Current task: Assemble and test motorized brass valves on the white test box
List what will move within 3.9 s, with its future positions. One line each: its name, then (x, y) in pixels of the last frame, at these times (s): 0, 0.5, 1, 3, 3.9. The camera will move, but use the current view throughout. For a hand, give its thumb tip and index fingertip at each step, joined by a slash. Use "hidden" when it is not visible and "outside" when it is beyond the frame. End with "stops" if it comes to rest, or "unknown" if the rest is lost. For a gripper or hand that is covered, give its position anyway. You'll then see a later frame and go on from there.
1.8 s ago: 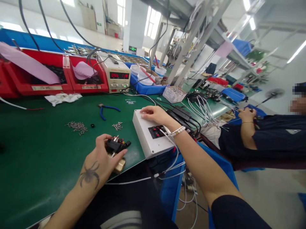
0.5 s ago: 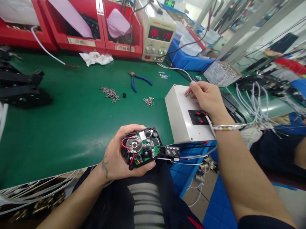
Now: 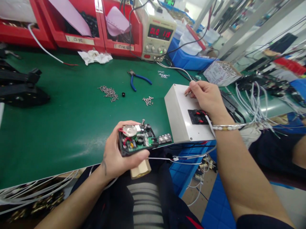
motorized brass valve with black actuator: (139, 146) (133, 133) (135, 135) (156, 159) (154, 149)
left hand: (149, 145)/(139, 128) (133, 117)/(141, 125) (138, 119)/(143, 128) (151, 131)/(164, 143) (152, 125)/(159, 135)
right hand: (187, 81)/(186, 93) (188, 82)/(185, 94) (189, 82)/(185, 93) (188, 78)/(185, 91) (183, 88)/(184, 91)

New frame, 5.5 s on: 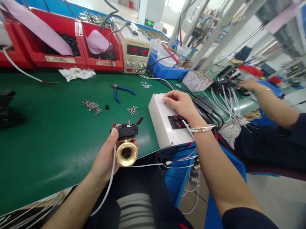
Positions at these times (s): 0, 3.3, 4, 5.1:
motorized brass valve with black actuator: (126, 143) (118, 147) (121, 156) hidden
left hand: (120, 124)/(133, 135) (107, 131)/(121, 132) (104, 131)/(132, 140) unknown
right hand: (163, 99)/(164, 100) (164, 89)/(164, 103) (165, 90)/(164, 101) (166, 87)/(166, 102)

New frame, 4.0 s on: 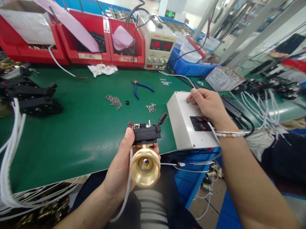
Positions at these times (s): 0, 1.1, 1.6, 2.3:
motorized brass valve with black actuator: (145, 153) hidden (153, 163) (147, 164)
right hand: (191, 88)/(186, 101) (191, 85)/(188, 101) (184, 97)/(185, 97) (212, 92)/(211, 89)

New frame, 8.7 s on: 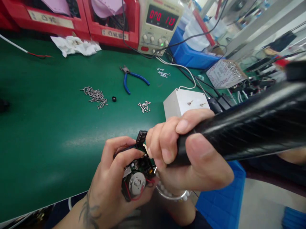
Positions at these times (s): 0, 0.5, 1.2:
motorized brass valve with black actuator: (137, 174) (146, 180) (148, 180)
left hand: (146, 169)/(143, 155) (157, 172)/(147, 151) (156, 171)/(151, 146)

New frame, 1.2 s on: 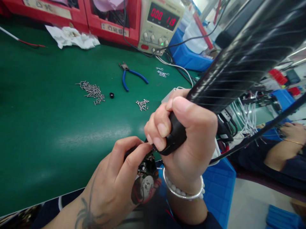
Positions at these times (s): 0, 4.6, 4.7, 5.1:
motorized brass valve with black actuator: (144, 177) (123, 152) (119, 147) (125, 155)
black electric screwdriver: (229, 73) hidden (291, 122) (216, 118)
left hand: (153, 168)/(148, 143) (141, 158)/(124, 117) (138, 152)/(114, 115) (138, 155)/(118, 122)

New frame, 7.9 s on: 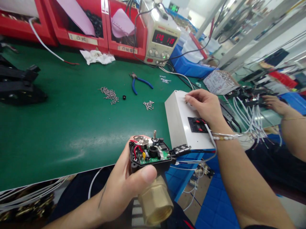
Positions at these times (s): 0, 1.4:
motorized brass valve with black actuator: (152, 173) (147, 162)
left hand: (158, 160)/(156, 145) (140, 133)/(153, 144)

